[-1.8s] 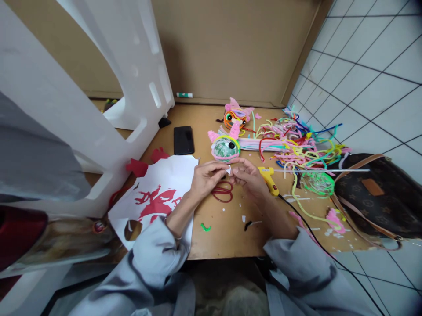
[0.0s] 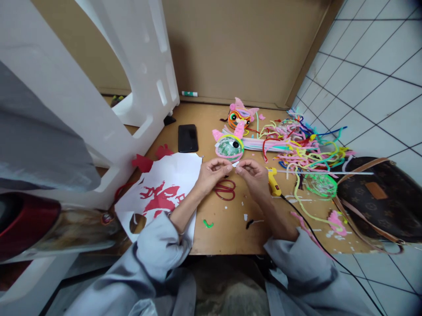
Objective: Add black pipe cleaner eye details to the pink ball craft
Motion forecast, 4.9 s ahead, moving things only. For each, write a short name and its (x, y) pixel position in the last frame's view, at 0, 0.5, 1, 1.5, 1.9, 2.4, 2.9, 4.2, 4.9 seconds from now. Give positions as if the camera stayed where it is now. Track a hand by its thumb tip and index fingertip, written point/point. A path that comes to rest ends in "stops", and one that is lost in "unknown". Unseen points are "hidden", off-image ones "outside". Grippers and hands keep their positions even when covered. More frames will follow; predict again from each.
small white paper piece: (235, 164) (235, 167) (235, 163) (236, 164) (237, 166) (234, 166) (234, 166) (212, 151) (204, 145)
red-handled scissors: (224, 189) (224, 189) (224, 189) (224, 189) (224, 189) (224, 189) (224, 189) (218, 189) (236, 179)
left hand: (232, 167)/(230, 166) (236, 170)/(233, 167) (233, 165)/(231, 165) (235, 168)/(232, 169) (237, 169)/(232, 167) (237, 169)/(233, 167) (236, 169)/(232, 169) (213, 151)/(208, 152) (207, 147)/(201, 148)
right hand: (236, 168)/(238, 168) (235, 168)/(238, 169) (238, 167)/(236, 166) (236, 167)/(237, 167) (235, 168)/(240, 160) (237, 168)/(237, 158) (235, 167)/(233, 164) (224, 192)/(219, 190) (232, 190)/(226, 174)

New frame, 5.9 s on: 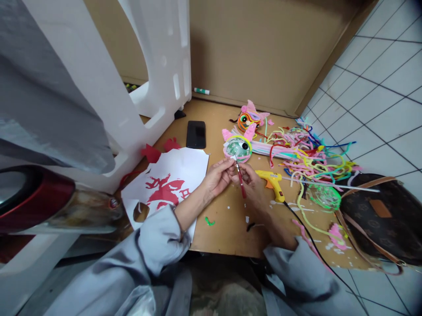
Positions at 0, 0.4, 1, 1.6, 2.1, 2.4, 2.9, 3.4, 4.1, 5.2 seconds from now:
right hand: (232, 178)/(233, 166) (232, 178)/(233, 166) (233, 178)/(232, 166) (234, 178)/(232, 168) (232, 179)/(233, 167) (234, 178)/(232, 168) (235, 179)/(232, 169) (237, 181)/(234, 173) stops

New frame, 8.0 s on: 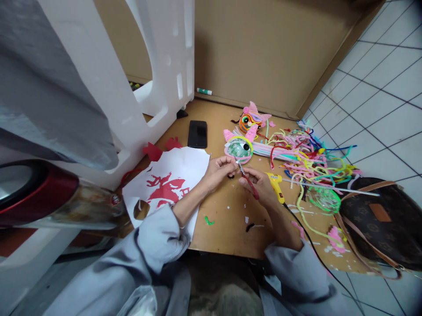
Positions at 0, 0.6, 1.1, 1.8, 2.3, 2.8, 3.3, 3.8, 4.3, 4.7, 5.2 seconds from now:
small white paper piece: (237, 161) (237, 160) (237, 160) (237, 161) (238, 161) (239, 162) (239, 163) (238, 163) (238, 163) (243, 175) (242, 177)
red-handled scissors: (247, 178) (247, 178) (248, 178) (248, 178) (248, 178) (248, 179) (248, 179) (248, 179) (250, 175) (255, 174) (249, 178)
left hand: (239, 166)/(236, 168) (237, 166)/(235, 167) (236, 165)/(235, 167) (237, 162)/(236, 165) (239, 164)/(236, 167) (240, 166)/(238, 168) (239, 165)/(237, 167) (239, 165)/(237, 167) (239, 166)/(236, 168) (243, 178)/(239, 179) (240, 182)/(239, 184)
right hand: (236, 182)/(235, 174) (236, 184)/(237, 176) (237, 184)/(237, 177) (237, 182)/(236, 176) (236, 182)/(235, 175) (236, 182)/(236, 175) (236, 183)/(236, 175) (236, 183)/(235, 176) (241, 177)/(240, 172) (242, 176)/(249, 164) (240, 178)/(243, 168)

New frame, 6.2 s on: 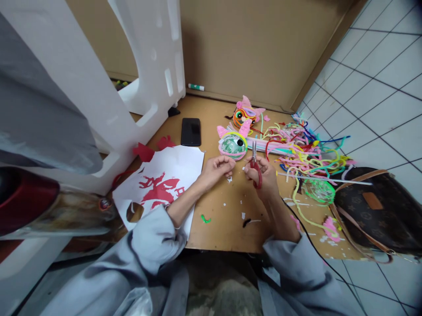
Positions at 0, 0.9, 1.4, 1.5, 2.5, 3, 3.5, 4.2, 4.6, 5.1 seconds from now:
small white paper piece: (243, 169) (240, 168) (232, 160) (228, 158) (232, 160) (232, 160) (232, 160) (236, 172) (242, 170) (241, 169)
red-handled scissors: (255, 165) (254, 166) (250, 167) (247, 170) (239, 175) (239, 176) (239, 175) (247, 172) (255, 168) (254, 169)
left hand: (238, 166)/(235, 168) (244, 169)/(238, 173) (236, 161)/(232, 167) (233, 157)/(230, 164) (234, 160)/(231, 167) (234, 161)/(231, 167) (235, 160)/(230, 168) (237, 176)/(234, 177) (238, 171)/(236, 172) (243, 170)/(238, 173)
right hand: (243, 169)/(247, 161) (241, 169)/(247, 161) (238, 170)/(244, 162) (235, 172)/(240, 163) (228, 175)/(231, 175) (228, 175)/(230, 175) (228, 176)/(230, 175) (235, 174)/(241, 163) (241, 170)/(248, 162) (240, 169)/(248, 162)

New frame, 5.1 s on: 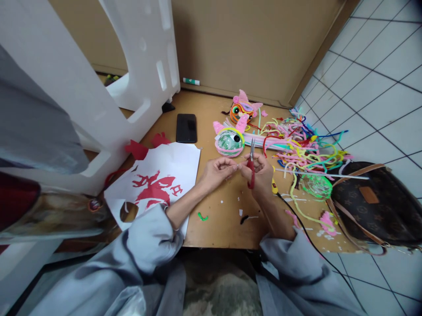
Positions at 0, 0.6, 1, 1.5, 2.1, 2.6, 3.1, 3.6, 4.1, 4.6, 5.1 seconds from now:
small white paper piece: (238, 166) (227, 152) (228, 153) (229, 154) (228, 155) (228, 155) (226, 156) (224, 155) (225, 156) (226, 156) (229, 160)
red-handled scissors: (251, 165) (239, 172) (239, 173) (238, 172) (238, 172) (238, 173) (238, 173) (237, 173) (238, 174) (238, 173) (240, 170)
left hand: (240, 167)/(235, 169) (229, 153)/(227, 159) (231, 156)/(227, 161) (232, 157)/(228, 162) (232, 157)/(229, 162) (232, 158)/(228, 163) (229, 160)/(226, 163) (225, 163)/(225, 163) (227, 162)/(224, 163) (228, 159)/(226, 160) (232, 161)/(229, 163)
right hand: (237, 166)/(246, 158) (227, 176)/(229, 171) (227, 174)/(227, 171) (225, 175)/(227, 170) (225, 175)/(227, 171) (226, 176)/(228, 172) (225, 178)/(229, 175) (225, 179)/(230, 176) (225, 179)/(230, 176) (225, 177)/(231, 175) (228, 172)/(232, 168)

